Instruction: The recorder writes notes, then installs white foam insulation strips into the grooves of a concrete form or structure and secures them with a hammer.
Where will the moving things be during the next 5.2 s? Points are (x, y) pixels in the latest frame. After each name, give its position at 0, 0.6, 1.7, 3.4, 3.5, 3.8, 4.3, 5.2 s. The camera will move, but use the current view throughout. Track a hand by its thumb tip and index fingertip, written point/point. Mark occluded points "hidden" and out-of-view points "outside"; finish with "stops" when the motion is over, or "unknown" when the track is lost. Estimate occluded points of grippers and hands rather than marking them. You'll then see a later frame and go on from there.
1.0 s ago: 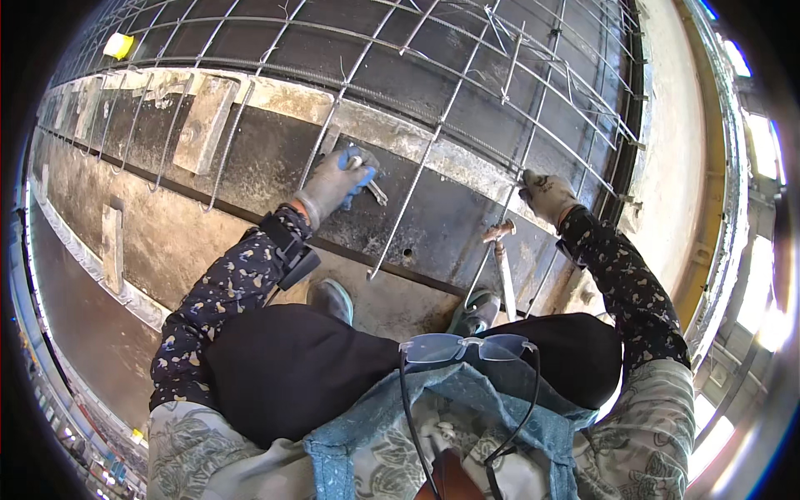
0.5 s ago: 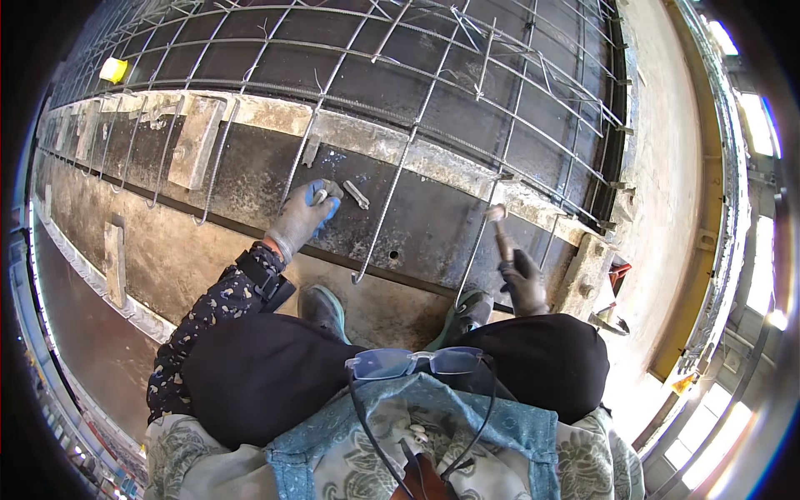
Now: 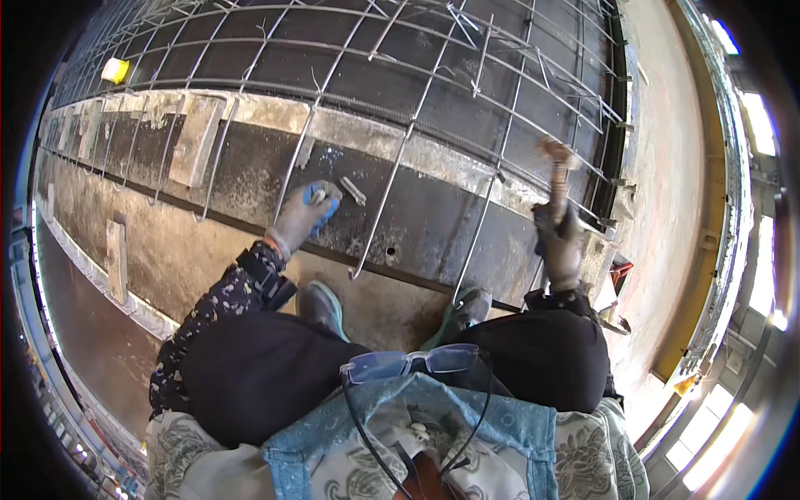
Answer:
claw hammer with pale handle: (558, 185) (541, 195) (519, 195) (453, 239) stops
handful of short white foam strips: (319, 196) (319, 206) (332, 209) hidden hidden hidden hidden hidden
short white foam strip: (504, 177) (504, 177) hidden (395, 135) (394, 134) (396, 136) hidden hidden
left hand: (333, 204)/(337, 199) (338, 211)/(344, 205) (351, 214)/(356, 208) (362, 212)/(376, 198) (363, 212)/(376, 198) (362, 216)/(372, 200) (334, 171)/(331, 154) (324, 162)/(328, 153)
right hand: (533, 215)/(545, 201) (524, 226)/(530, 220) (506, 219)/(506, 215) (426, 140)/(436, 136) (425, 141)/(435, 136) (425, 142)/(432, 136) (421, 148)/(431, 142) (431, 140)/(439, 141)

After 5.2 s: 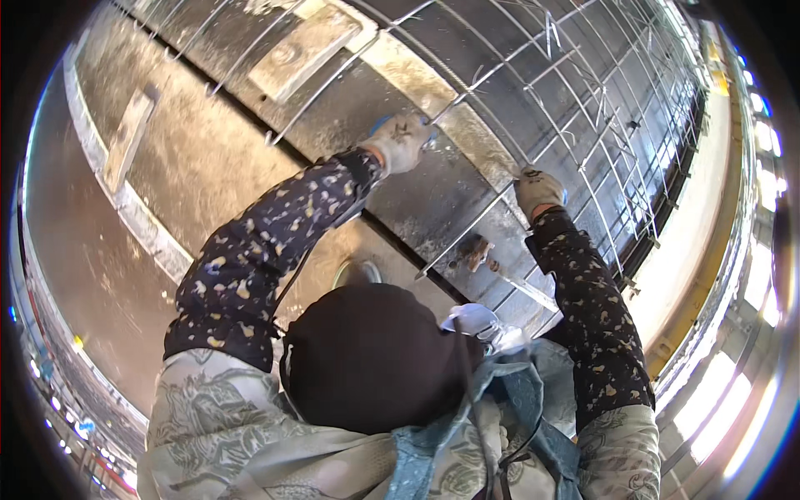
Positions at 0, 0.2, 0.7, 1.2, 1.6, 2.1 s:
handful of short white foam strips: hidden hidden (326, 173) (342, 154) (362, 115) (363, 122)
left hand: (417, 146)/(424, 138) (424, 137)/(427, 130) (342, 178)/(354, 163) (352, 161)/(359, 149) (374, 127)/(376, 101) (371, 134)/(375, 127)
right hand: (524, 181)/(526, 183) (478, 155)/(487, 125) (466, 120)/(473, 111) (466, 96)/(472, 93) (453, 101)/(461, 105) (459, 100)/(469, 99)

